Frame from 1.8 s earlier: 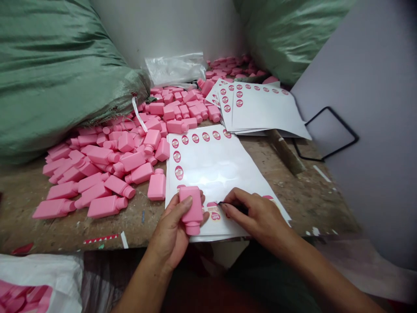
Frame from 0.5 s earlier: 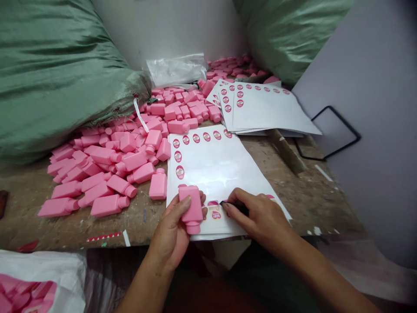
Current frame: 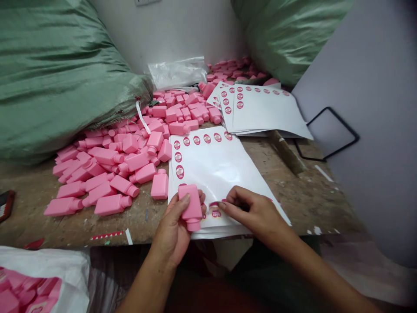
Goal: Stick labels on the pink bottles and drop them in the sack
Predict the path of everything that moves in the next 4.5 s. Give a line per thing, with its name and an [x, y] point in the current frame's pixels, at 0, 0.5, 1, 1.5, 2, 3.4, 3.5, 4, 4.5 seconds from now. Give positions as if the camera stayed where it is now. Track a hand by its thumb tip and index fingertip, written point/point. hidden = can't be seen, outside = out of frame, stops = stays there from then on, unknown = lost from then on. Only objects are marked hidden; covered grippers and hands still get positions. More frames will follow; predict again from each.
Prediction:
pink bottle: [190, 206] [203, 221] [206, 223] [206, 221] [207, 222] outside outside hidden hidden
pink bottle: [160, 184] [160, 184] [160, 184] [160, 184] [160, 184] [160, 184] [160, 184] [145, 178] [162, 197]
black pen-like tool: [236, 205] [242, 210] [240, 210] [240, 210] [239, 209] [240, 183] [234, 184] [239, 202] [224, 208]
pink and cream label: [216, 210] [213, 219] [210, 216] [210, 217] [211, 217] hidden hidden hidden hidden
left hand: [190, 194]/[193, 190] [187, 195]/[197, 190] [186, 196]/[198, 191] [191, 198]/[199, 192] [187, 197]/[198, 192] [17, 283]/outside [61, 255]/[28, 234] [151, 183]/[130, 169] [160, 184]/[161, 173]
right hand: [221, 202]/[232, 209] [220, 207]/[232, 218] [216, 205]/[226, 216] [216, 205]/[228, 216] [216, 204]/[227, 214] [234, 189]/[233, 190] [235, 186]/[232, 191] [230, 200]/[226, 201] [218, 204]/[216, 207]

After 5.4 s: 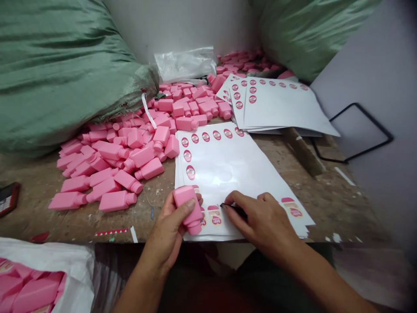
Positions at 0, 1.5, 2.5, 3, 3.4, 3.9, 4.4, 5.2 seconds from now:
pink bottle: [188, 208] [210, 233] [209, 238] [210, 236] [215, 240] [211, 232] [206, 228] [225, 245]
black pen-like tool: [235, 210] [246, 219] [249, 224] [243, 224] [242, 233] [250, 231] [246, 232] [257, 234]
pink and cream label: [214, 215] [213, 227] [208, 230] [211, 231] [216, 235] [216, 229] [211, 226] [226, 241]
left hand: [194, 198]/[192, 191] [216, 221]/[216, 208] [210, 234]/[202, 202] [216, 241]/[203, 200] [223, 245]/[209, 202] [220, 236]/[203, 199] [217, 234]/[197, 198] [233, 250]/[212, 209]
right hand: [228, 204]/[228, 208] [222, 211]/[233, 221] [234, 218]/[226, 219] [231, 222]/[219, 221] [228, 230]/[210, 213] [233, 227]/[225, 213] [226, 231]/[221, 226] [235, 226]/[236, 234]

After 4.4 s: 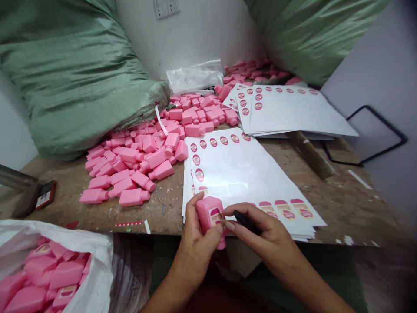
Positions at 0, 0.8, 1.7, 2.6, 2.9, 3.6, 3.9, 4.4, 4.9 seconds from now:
pink bottle: [212, 220] [228, 233] [225, 231] [221, 228] [221, 228] [224, 229] [224, 228] stops
black pen-like tool: [246, 222] [254, 221] [261, 223] [272, 211] [258, 216] [249, 213] [248, 211] [248, 210] [240, 213]
pink and cream label: [216, 218] [229, 230] [230, 228] [241, 222] [235, 230] [228, 224] [228, 223] [229, 221] [227, 224]
left hand: [220, 223]/[204, 194] [233, 234]/[217, 203] [213, 213]/[220, 204] [211, 209]/[212, 195] [208, 205]/[212, 195] [207, 206]/[215, 197] [207, 206]/[215, 198] [216, 209]/[216, 198] [228, 223]/[216, 198]
right hand: [228, 221]/[224, 218] [235, 214]/[236, 222] [237, 216]/[236, 220] [241, 211]/[247, 217] [236, 215]/[232, 184] [233, 210]/[224, 182] [232, 209]/[222, 183] [234, 208]/[223, 184] [231, 209]/[217, 184]

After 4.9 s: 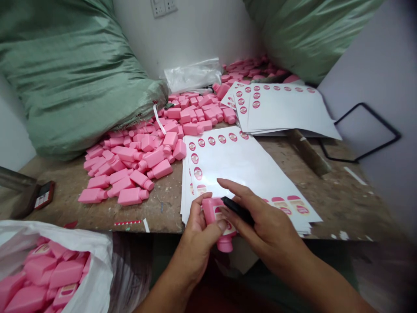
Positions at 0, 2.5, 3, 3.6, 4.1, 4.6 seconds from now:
pink bottle: [133, 197] [126, 203] [135, 198] [228, 222] [192, 185] [189, 182]
black pen-like tool: [237, 210] hidden [300, 189] [250, 226] [229, 208] [224, 206]
left hand: [225, 220]/[213, 196] [133, 209]/[134, 190] [141, 198]/[125, 185] [225, 232]/[204, 199] [195, 180]/[193, 175] [194, 180]/[191, 173]

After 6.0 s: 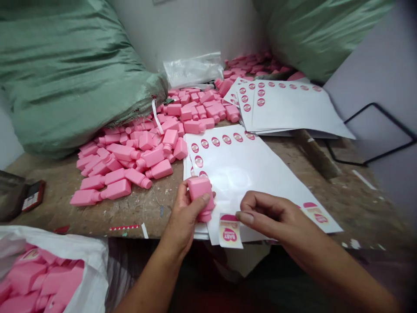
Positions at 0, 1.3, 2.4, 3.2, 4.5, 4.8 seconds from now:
pink bottle: [201, 197] [220, 225] outside hidden hidden hidden
pink bottle: [137, 178] [137, 178] [137, 178] [149, 188] [191, 178] [192, 169]
black pen-like tool: [258, 210] [254, 210] [247, 201] [228, 193] [224, 194] [230, 193]
pink and cream label: [229, 231] [225, 224] hidden hidden hidden hidden
left hand: [208, 192]/[200, 182] [202, 199]/[217, 199] [39, 275]/outside [159, 184]/[142, 170] [194, 174]/[194, 167] [200, 165]/[193, 161]
right hand: [232, 210]/[249, 222] [228, 209]/[242, 218] [228, 203]/[234, 195] [223, 191]/[222, 192] [214, 190]/[223, 194] [215, 190]/[229, 196]

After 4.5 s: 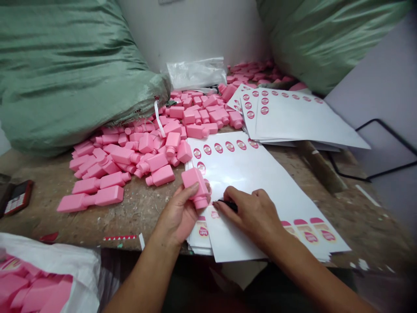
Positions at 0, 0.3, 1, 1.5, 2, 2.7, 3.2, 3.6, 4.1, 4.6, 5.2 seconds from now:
pink bottle: [195, 187] [196, 177] [221, 233] [224, 235] [225, 235] [85, 286] hidden hidden hidden hidden hidden
pink bottle: [108, 196] [108, 196] [108, 196] [108, 196] [108, 196] [108, 196] [107, 198] [108, 199] [235, 209] [229, 207] [225, 205]
black pen-like tool: [228, 204] [236, 205] [267, 219] [261, 218] [262, 222] [306, 209] [304, 221] [303, 232] [275, 226] [274, 225] [269, 224]
pink and cream label: [214, 212] [214, 210] [234, 235] [228, 231] [228, 231] [88, 281] hidden hidden hidden hidden hidden
left hand: [199, 183]/[198, 175] [206, 174]/[198, 168] [204, 205]/[210, 197] [201, 207]/[213, 200] [228, 220]/[212, 200] [109, 291]/[75, 246] [111, 204]/[113, 185] [121, 199]/[105, 190] [243, 210]/[238, 199] [232, 204]/[231, 198] [223, 198]/[224, 192]
right hand: [218, 200]/[227, 205] [220, 201]/[235, 208] [237, 217]/[254, 229] [233, 216]/[247, 226] [233, 213]/[246, 225] [284, 207]/[285, 201] unknown

